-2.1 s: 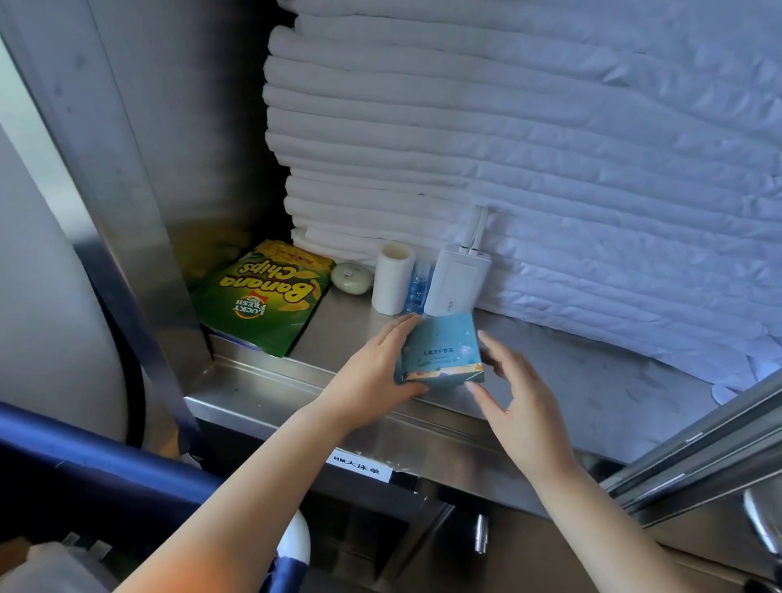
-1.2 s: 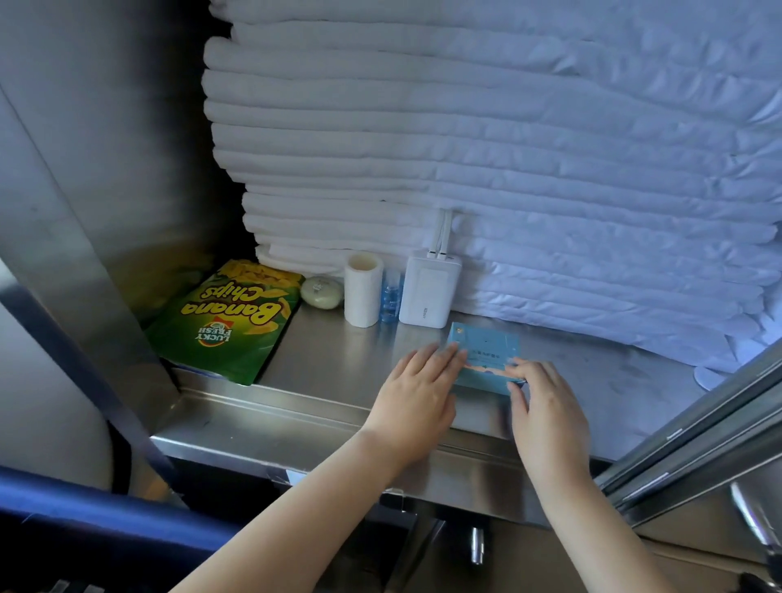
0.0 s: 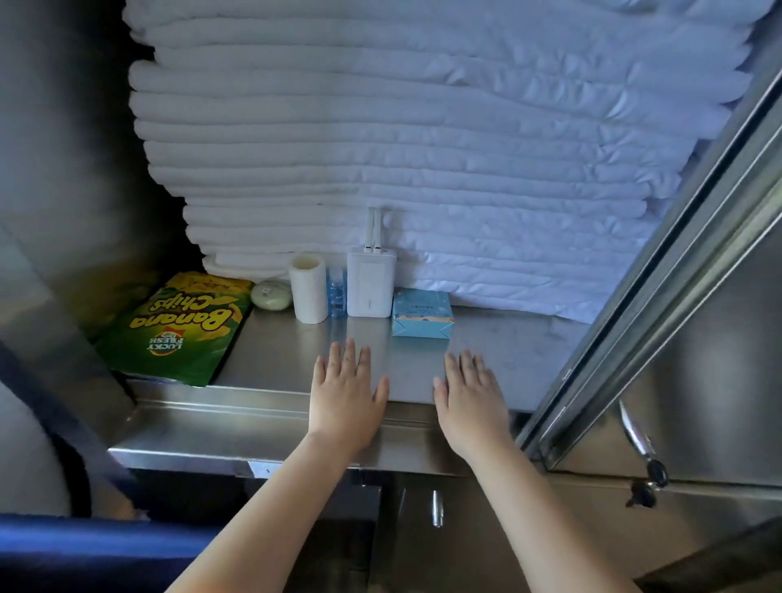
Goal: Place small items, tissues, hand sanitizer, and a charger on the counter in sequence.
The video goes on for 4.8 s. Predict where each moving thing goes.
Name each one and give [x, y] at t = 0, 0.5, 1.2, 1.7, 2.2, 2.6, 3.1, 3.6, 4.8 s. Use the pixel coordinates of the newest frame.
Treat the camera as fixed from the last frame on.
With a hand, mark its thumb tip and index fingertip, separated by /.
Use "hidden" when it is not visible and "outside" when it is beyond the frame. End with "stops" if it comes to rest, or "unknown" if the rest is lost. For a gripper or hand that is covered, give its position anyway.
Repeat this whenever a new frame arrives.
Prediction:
left hand: [383, 375]/[361, 342] [651, 466]/[582, 361] unknown
right hand: [437, 374]/[452, 346] [669, 464]/[646, 396] unknown

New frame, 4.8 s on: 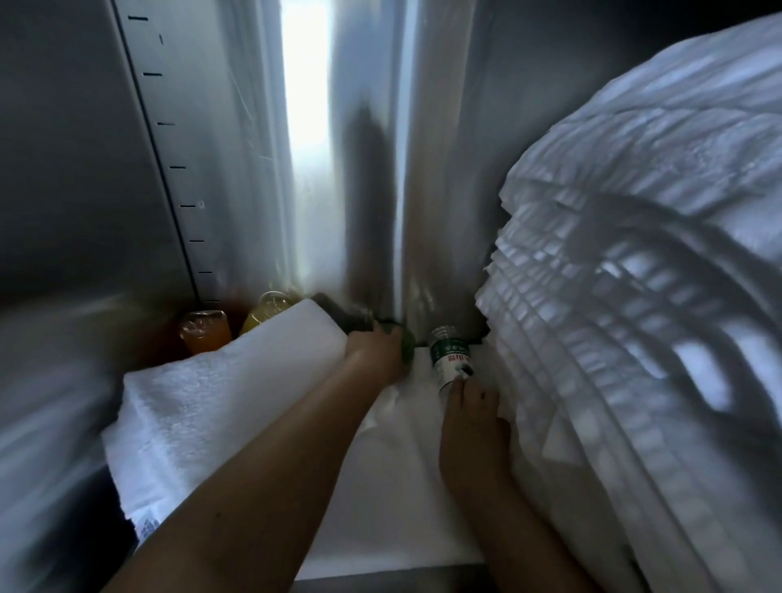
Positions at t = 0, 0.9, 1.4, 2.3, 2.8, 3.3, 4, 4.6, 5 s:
round green container in plastic wrap: [398, 341] [421, 354] [368, 380] hidden hidden hidden hidden hidden hidden
clear water bottle with green cap: [452, 364] [470, 405] [456, 416] hidden hidden hidden hidden hidden hidden
left hand: [407, 354]/[394, 322] [428, 385]/[413, 324] [400, 429]/[362, 336] unknown
right hand: [453, 412]/[461, 374] [445, 476]/[474, 416] [448, 533]/[478, 471] unknown

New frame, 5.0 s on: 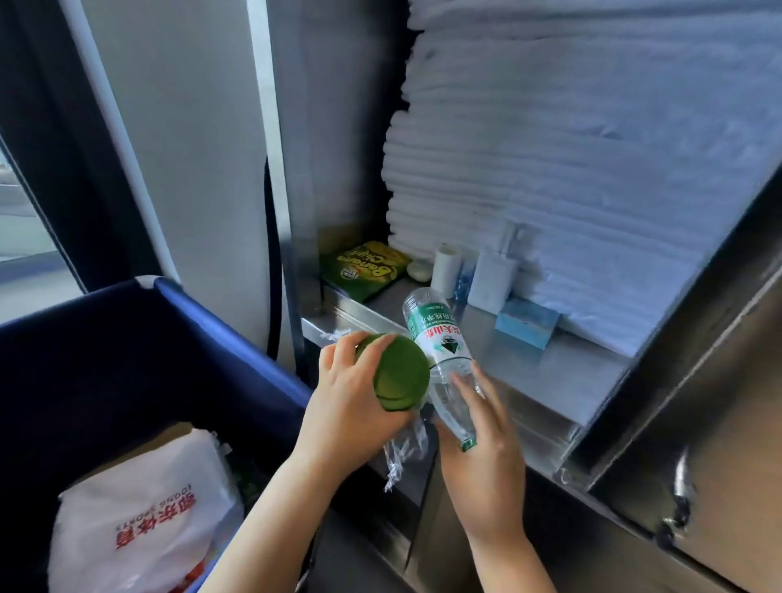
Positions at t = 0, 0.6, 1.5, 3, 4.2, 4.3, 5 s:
round green container in plastic wrap: [395, 373] [424, 316] [428, 311] [412, 301] [412, 301] [412, 300] [416, 309]
clear water bottle with green cap: [444, 358] [465, 318] [480, 315] [477, 258] [495, 269] stops
left hand: [424, 407]/[398, 333] [443, 332]/[428, 283] [447, 318]/[449, 280] [440, 324]/[454, 298] [440, 320]/[455, 307] [438, 309]/[455, 292] [395, 329]/[404, 293]
right hand: [441, 428]/[453, 375] [466, 368]/[472, 331] [494, 353]/[513, 329] [482, 244]/[495, 204] [482, 295]/[510, 272] [481, 297]/[514, 272] [431, 329]/[433, 323]

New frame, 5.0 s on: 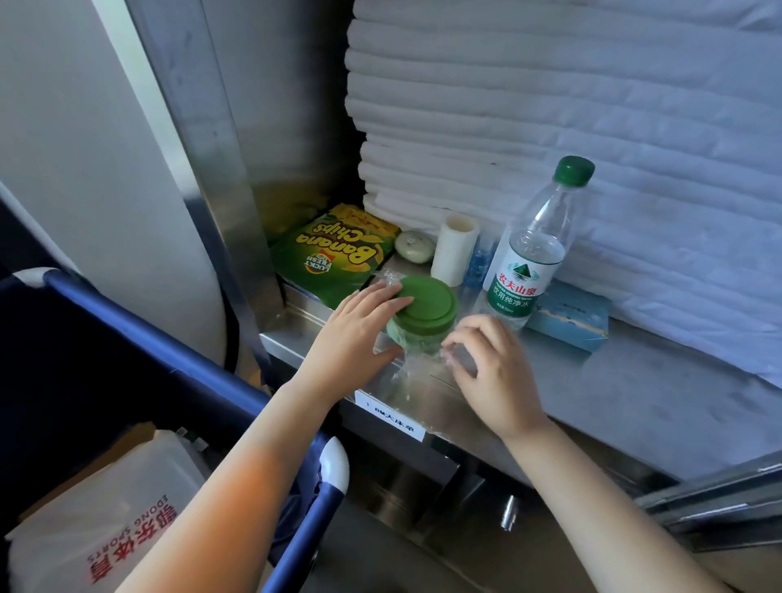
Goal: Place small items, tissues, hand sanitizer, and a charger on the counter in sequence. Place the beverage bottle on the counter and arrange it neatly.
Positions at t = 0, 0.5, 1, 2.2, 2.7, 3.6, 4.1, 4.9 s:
round green container in plastic wrap: [422, 312] [421, 316] [421, 308] [402, 270] [410, 269] [410, 269] [410, 269] hidden
left hand: [399, 350]/[407, 297] [401, 303]/[394, 305] [391, 298]/[406, 294] [373, 283]/[396, 253] [448, 365]/[450, 337] [563, 508]/[550, 441] unknown
right hand: [452, 349]/[453, 340] [440, 297]/[435, 284] [446, 328]/[438, 299] [421, 293]/[409, 257] [483, 364]/[483, 345] [552, 524]/[584, 469] unknown

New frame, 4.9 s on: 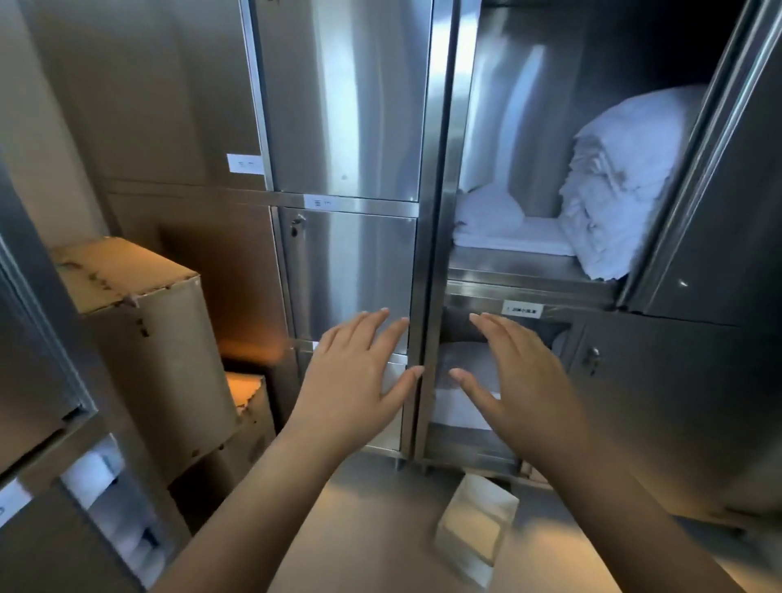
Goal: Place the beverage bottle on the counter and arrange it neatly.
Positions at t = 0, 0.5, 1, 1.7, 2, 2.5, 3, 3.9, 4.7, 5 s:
orange drink bottle: hidden hidden [455, 193] [455, 193] [455, 193] [455, 193] [455, 193] [456, 191] [474, 172] [494, 149]
yellow drink bottle: hidden hidden hidden [478, 186] [478, 186] [478, 186] [476, 187] [474, 189] [489, 168] [506, 152]
left hand: [417, 364]/[403, 318] [453, 295]/[447, 267] [530, 248]/[519, 237] [510, 218]/[503, 204] [500, 205]/[492, 193] [485, 197]/[478, 187] [476, 194]/[470, 197] [458, 195]/[456, 187] [475, 177]/[469, 160] [496, 151]/[490, 135]
right hand: [453, 368]/[469, 313] [484, 295]/[501, 272] [549, 248]/[556, 233] [524, 218]/[532, 205] [517, 205]/[522, 195] [497, 197]/[496, 188] [478, 185]/[483, 178] [472, 189]/[478, 181] [485, 172]/[489, 161] [502, 152]/[508, 143]

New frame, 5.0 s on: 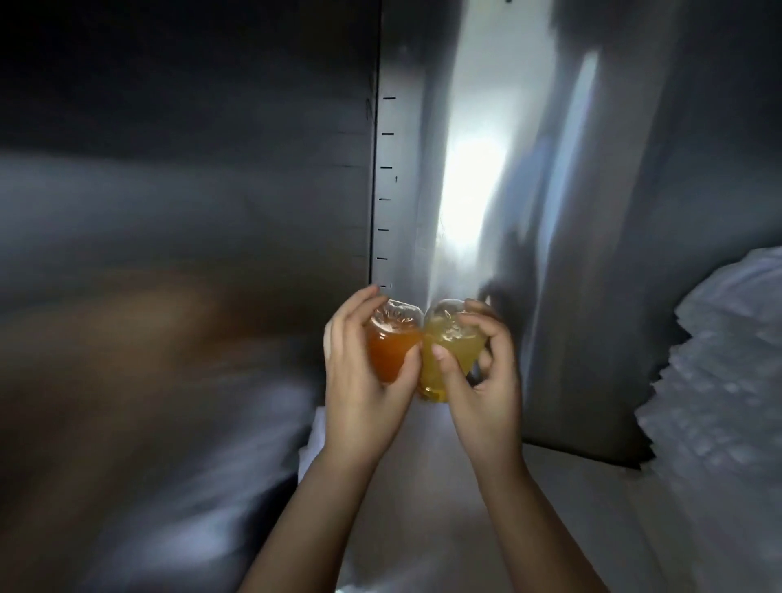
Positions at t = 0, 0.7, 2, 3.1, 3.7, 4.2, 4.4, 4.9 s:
orange drink bottle: [392, 346] outside hidden hidden hidden hidden hidden hidden
yellow drink bottle: [451, 347] outside hidden hidden hidden hidden hidden hidden
left hand: [413, 345]/[383, 294] outside unknown
right hand: [439, 343]/[461, 313] outside unknown

